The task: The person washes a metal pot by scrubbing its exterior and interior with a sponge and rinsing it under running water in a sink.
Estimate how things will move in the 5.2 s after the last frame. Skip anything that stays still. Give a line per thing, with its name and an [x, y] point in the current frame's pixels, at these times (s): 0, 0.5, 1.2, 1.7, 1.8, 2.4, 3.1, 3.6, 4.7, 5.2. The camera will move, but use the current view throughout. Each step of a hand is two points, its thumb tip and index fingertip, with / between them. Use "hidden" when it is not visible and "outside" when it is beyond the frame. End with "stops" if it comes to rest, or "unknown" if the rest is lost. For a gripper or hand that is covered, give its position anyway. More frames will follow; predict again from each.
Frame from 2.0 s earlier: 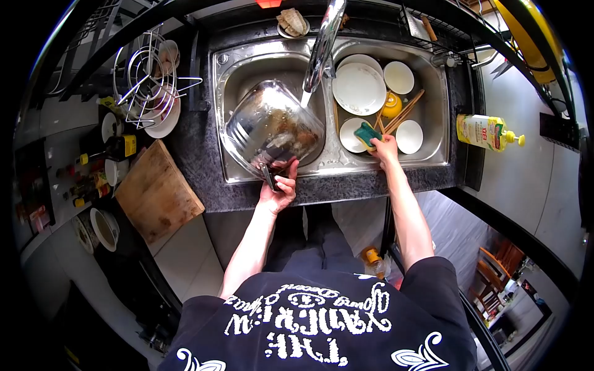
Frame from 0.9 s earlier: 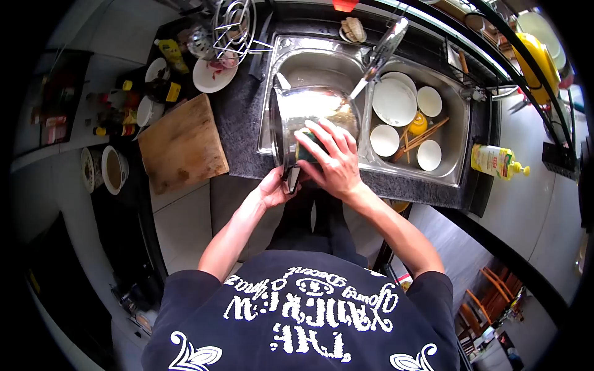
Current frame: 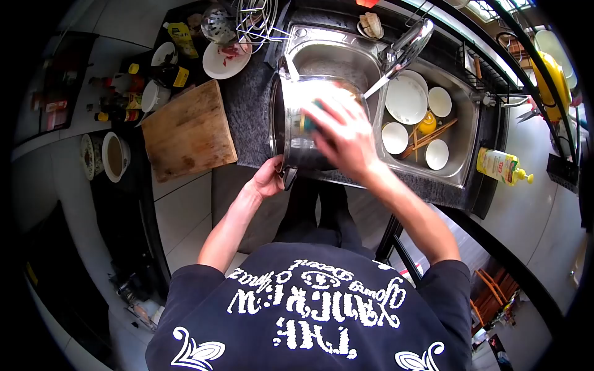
stainless steel pot: [314, 122] [312, 129] [288, 133] [299, 119] [300, 113] [312, 96] [324, 103] [318, 112] [311, 114] [323, 114]
yellow and green sponge: [314, 116] [326, 82] [344, 88] [359, 89] [362, 90] [339, 109] [321, 91] [357, 103] [357, 95] [307, 88]
left hand: [285, 153]/[295, 158] [280, 158]/[289, 165] [281, 154]/[285, 145] [289, 125]/[297, 119] [296, 118]/[305, 113] [310, 111]/[323, 110] [309, 100]/[325, 97] [306, 113]/[324, 115] [318, 132]/[335, 152] [303, 122]/[334, 137]
right hand: [317, 135]/[309, 107] [325, 89]/[321, 76] [353, 96]/[338, 88] [365, 98]/[353, 88] [365, 101]/[363, 86] [339, 126]/[339, 104] [332, 98]/[331, 72] [344, 108]/[355, 92] [361, 102]/[361, 87] [302, 106]/[304, 83]

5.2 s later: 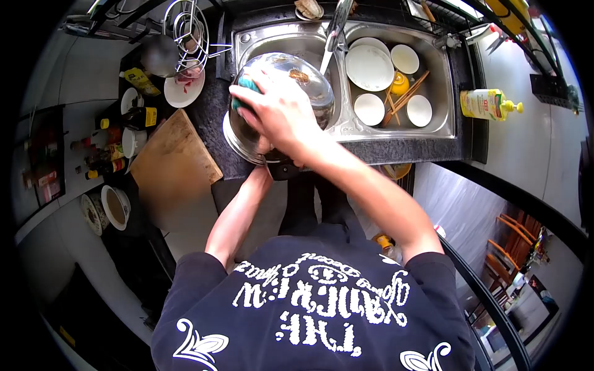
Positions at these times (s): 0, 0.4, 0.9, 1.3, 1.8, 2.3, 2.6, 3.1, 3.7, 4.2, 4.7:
stainless steel pot: [279, 109] [279, 111] [283, 117] [277, 130] [290, 136] [291, 116] [274, 124] [262, 125] [271, 138] stops
yellow and green sponge: [244, 92] [268, 111] [263, 117] [259, 123] [254, 130] [327, 127] hidden hidden hidden [240, 110] [257, 77]
left hand: [263, 123]/[298, 127] [257, 126]/[269, 109] [271, 129]/[307, 146] [273, 148]/[296, 159] [288, 163]/[299, 160] [280, 132]/[317, 132] [298, 155]/[312, 163] [287, 152]/[301, 158] [262, 155]/[275, 149] [257, 151]/[262, 138] [258, 151]/[264, 140]
right hand: [246, 109]/[239, 88] [271, 126]/[260, 102] [330, 103]/[314, 104] [295, 74]/[295, 88] [265, 148]/[252, 130] [321, 140]/[328, 115] [319, 115]/[305, 114] [319, 104]/[303, 106] [269, 79]/[269, 91] [245, 132]/[244, 115] [257, 85]/[262, 81]

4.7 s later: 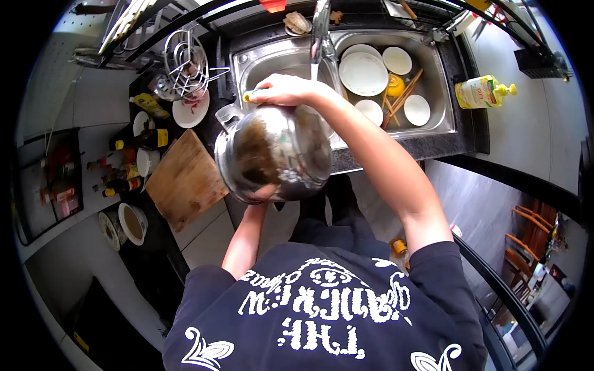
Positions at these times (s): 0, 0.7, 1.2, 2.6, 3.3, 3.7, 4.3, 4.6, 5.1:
stainless steel pot: [273, 153] [259, 148] [277, 130] [294, 101] [302, 101] [302, 102] [301, 103] [303, 103] [306, 101]
yellow and green sponge: [251, 96] [380, 114] hidden [368, 114] stops
left hand: [261, 163]/[267, 153] [257, 168]/[265, 160] [270, 156]/[277, 150] [269, 123]/[260, 115] [283, 127]/[267, 114] [291, 132]/[282, 119] [292, 143]/[286, 127] [294, 146]/[292, 130] [291, 116]/[276, 91]
right hand: [251, 102]/[257, 98] [379, 109]/[379, 107] [324, 65]/[331, 53] [303, 132]/[300, 134] [317, 125]/[311, 127] [319, 123]/[314, 127] [322, 126]/[317, 129] [323, 126]/[320, 129] [326, 124]/[324, 126]

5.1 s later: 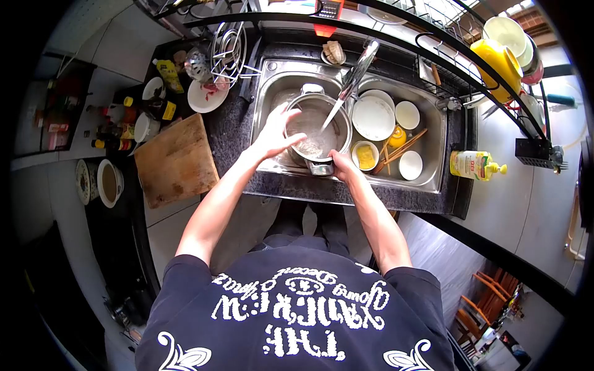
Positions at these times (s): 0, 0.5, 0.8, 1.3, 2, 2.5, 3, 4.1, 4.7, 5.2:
stainless steel pot: [317, 128] [322, 135] [321, 130] [308, 130] [298, 140] [293, 138] [288, 137] [299, 139] [299, 132] [295, 128]
left hand: [303, 139]/[297, 111] [296, 98]/[302, 109] [288, 101]/[296, 111] [272, 106]/[281, 115] [271, 154]/[276, 144] [269, 153]/[270, 128] [250, 114]/[264, 110] [263, 121]/[279, 124] [258, 116]/[270, 117] [260, 122]/[258, 110]
right hand: [328, 155]/[326, 156] [341, 161]/[337, 163] [344, 153]/[341, 156] [342, 133]/[334, 138] [338, 130]/[329, 135] [332, 135]/[329, 139] [319, 128]/[311, 130] [327, 123]/[321, 122] [328, 147]/[327, 134] [319, 131]/[317, 124]

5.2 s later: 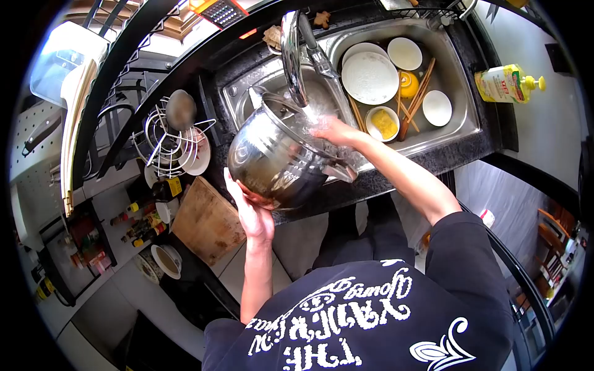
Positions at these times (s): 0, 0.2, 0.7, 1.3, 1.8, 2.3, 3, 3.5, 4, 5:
stainless steel pot: [281, 154] [289, 153] [295, 159] [299, 161] [284, 160] [287, 156] [292, 171] [296, 162] [290, 147] [280, 141]
left hand: [233, 186]/[229, 167] [242, 192]/[243, 175] [281, 190]/[267, 168] [252, 179]/[267, 167] [246, 190]/[257, 173] [240, 195]/[249, 176] [232, 190]/[268, 183] [243, 189]/[273, 176] [243, 189]/[273, 173] [263, 185]/[258, 173]
right hand: [312, 136]/[309, 126] [311, 132]/[306, 120] [303, 129]/[294, 115] [311, 133]/[306, 122] [318, 139]/[308, 125] [297, 124]/[295, 118] [270, 136]/[268, 123] [253, 163]/[245, 157] [257, 168]/[250, 148] [297, 107]/[295, 116]

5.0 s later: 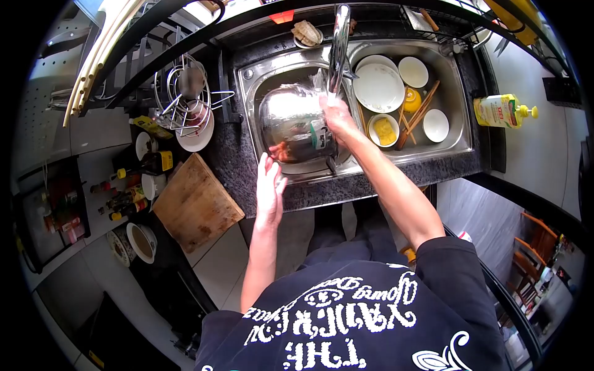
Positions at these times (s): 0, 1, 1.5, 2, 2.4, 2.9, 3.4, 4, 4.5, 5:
stainless steel pot: [295, 125] [291, 118] [317, 120] [316, 130] [307, 134] [295, 160] [280, 175] [308, 155] [323, 143] [342, 178]
left hand: [273, 165]/[265, 155] [288, 165]/[308, 148] [289, 146]/[295, 140] [272, 159]/[289, 158] [261, 176]/[274, 151] [245, 210]/[256, 183] [288, 207]/[269, 198] [289, 193]/[298, 167] [296, 205]/[302, 187] [258, 230]/[287, 194]
right hand: [319, 96]/[313, 105] [311, 101]/[298, 100] [356, 123]/[335, 119] [398, 123]/[382, 130] [368, 59]/[351, 75] [378, 59]/[363, 58] [381, 114]/[375, 104] [401, 121]/[373, 136] [385, 122]/[382, 135] [419, 128]/[401, 132]

